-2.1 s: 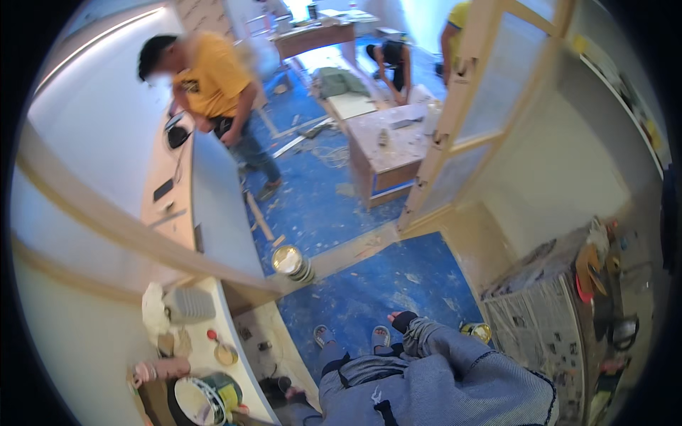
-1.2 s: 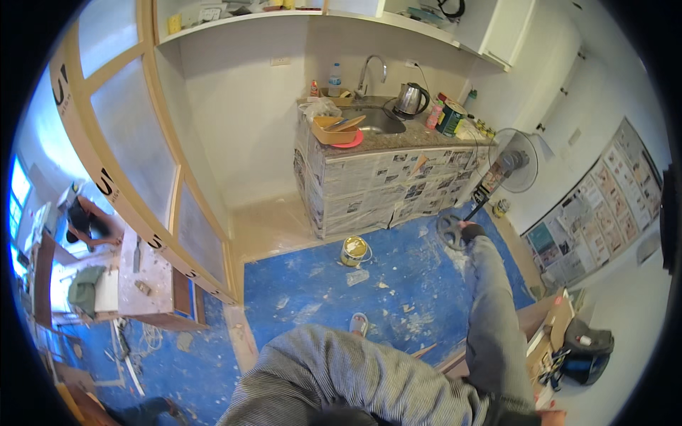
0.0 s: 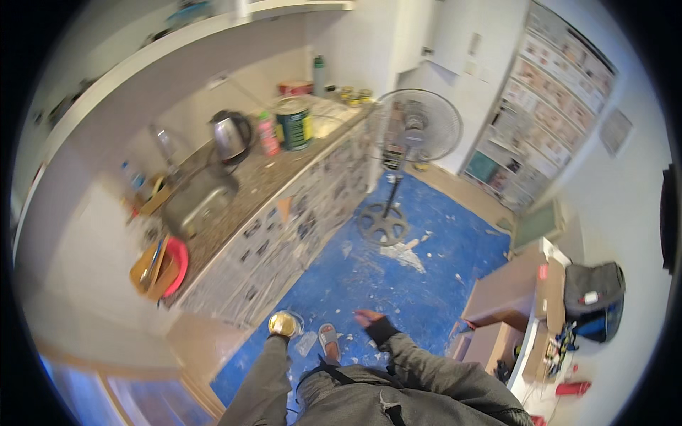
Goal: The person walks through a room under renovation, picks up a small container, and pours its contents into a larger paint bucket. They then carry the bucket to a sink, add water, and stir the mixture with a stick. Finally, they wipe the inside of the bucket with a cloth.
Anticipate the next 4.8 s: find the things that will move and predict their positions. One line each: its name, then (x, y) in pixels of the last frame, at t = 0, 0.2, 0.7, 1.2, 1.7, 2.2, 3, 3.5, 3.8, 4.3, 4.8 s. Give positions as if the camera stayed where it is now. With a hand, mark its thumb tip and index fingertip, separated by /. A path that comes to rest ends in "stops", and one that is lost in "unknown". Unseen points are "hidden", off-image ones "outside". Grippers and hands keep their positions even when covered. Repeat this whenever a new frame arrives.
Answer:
thin artist's paintbrush: hidden (332, 257) (435, 262) (527, 177) hidden hidden hidden hidden hidden hidden hidden
left hand: (298, 330)/(299, 331) (363, 252)/(364, 253) (390, 90)/(394, 90) outside (597, 157)/(598, 152) (592, 146)/(594, 146) (535, 114)/(534, 113) (518, 85)/(519, 84) (504, 80)/(503, 79) (503, 81)/(501, 84) (550, 176)/(554, 173)
right hand: (357, 319)/(355, 311) (322, 298)/(323, 285) (426, 260)/(423, 256) (532, 205)/(531, 203) (555, 153)/(555, 156) (580, 152)/(581, 156) (487, 104)/(485, 110) (463, 92)/(465, 98) (455, 123)/(457, 128) (479, 148)/(475, 150) (473, 148)/(477, 148)

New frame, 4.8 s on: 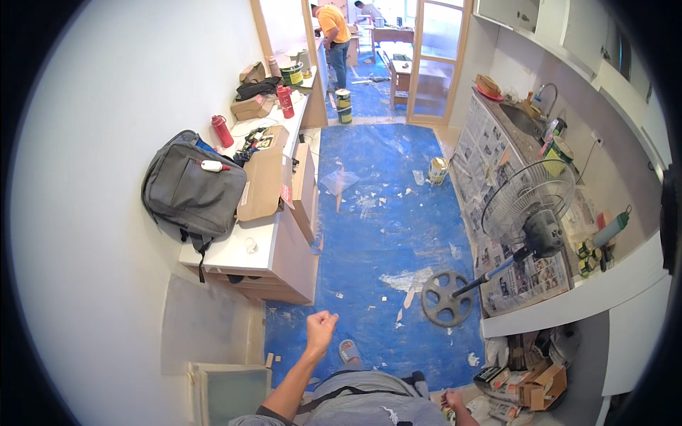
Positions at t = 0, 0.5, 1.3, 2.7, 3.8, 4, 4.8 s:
thin artist's paintbrush: hidden hidden hidden hidden (355, 76) (340, 80) (359, 82)
left hand: (337, 315)/(327, 328) (350, 257)/(341, 263) (331, 192)/(330, 195) (347, 137)/(347, 140) (353, 107)/(354, 109) (360, 106)/(361, 108) (315, 96)/(308, 104)
right hand: (446, 387)/(439, 397) (437, 320)/(439, 327) (415, 155)/(422, 162) (420, 111)/(420, 114) (354, 78)/(356, 80) (340, 82)/(342, 84) (359, 85)/(361, 87)

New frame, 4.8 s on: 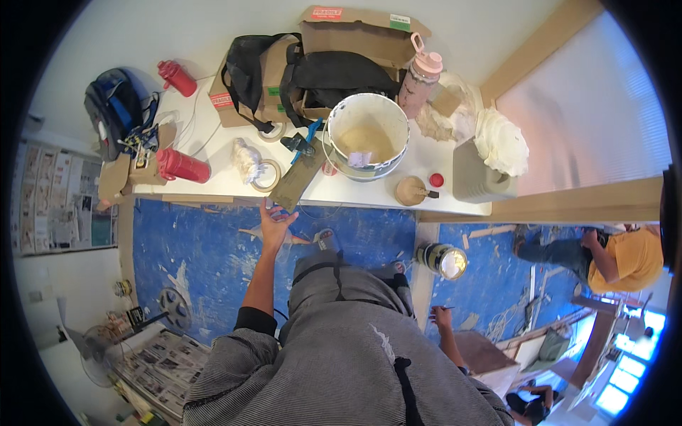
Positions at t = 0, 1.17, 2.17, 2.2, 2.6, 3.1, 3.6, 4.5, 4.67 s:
short dark stirring stick: (428, 194) (428, 194) (415, 194) (414, 195) (417, 187) (417, 183) (414, 196) (408, 195) (414, 198)
thin artist's paintbrush: (444, 308) (445, 213) (432, 193) (431, 192) (425, 184) hidden hidden (414, 188) (426, 191)
left hand: (296, 214)/(269, 199) (317, 237)/(314, 230) (316, 254)/(315, 249) (316, 255)/(314, 250) (314, 256)/(313, 251) (311, 260)/(309, 255) (307, 261)/(305, 256) (309, 261)/(307, 255) (343, 248)/(338, 233)
right hand: (434, 307)/(431, 309) (434, 212)/(438, 209) (413, 201)/(413, 197) (412, 204)/(412, 199) (418, 195)/(418, 190) (423, 193)/(422, 189) (420, 199)/(420, 196) (411, 202)/(410, 199) (420, 203)/(418, 198)

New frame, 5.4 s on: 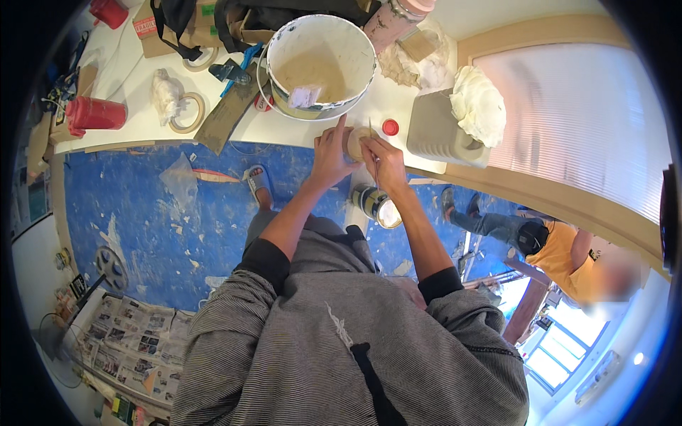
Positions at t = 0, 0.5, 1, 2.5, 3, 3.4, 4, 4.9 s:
short dark stirring stick: (362, 141) (366, 151) (373, 143) (363, 141) (372, 141) (368, 147) (365, 150) (375, 148)
thin artist's paintbrush: (371, 136) (385, 180) (387, 150) (376, 140) (385, 163) (382, 159) (380, 158) (388, 152)
right hand: (365, 149)/(363, 141) (371, 157)/(368, 152) (380, 150)/(377, 144) (368, 148)/(364, 140) (378, 146)/(374, 140) (377, 151)/(374, 147) (373, 152)/(371, 146) (381, 152)/(379, 147)

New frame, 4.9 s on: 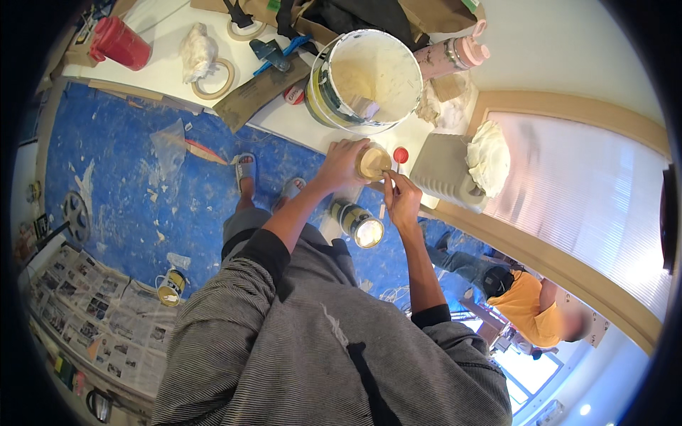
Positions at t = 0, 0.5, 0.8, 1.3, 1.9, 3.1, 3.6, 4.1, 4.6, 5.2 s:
thin artist's paintbrush: (396, 178) (403, 178) (399, 179) (390, 178) (389, 184) (399, 176) (395, 183) (387, 185) (389, 193) (396, 180)

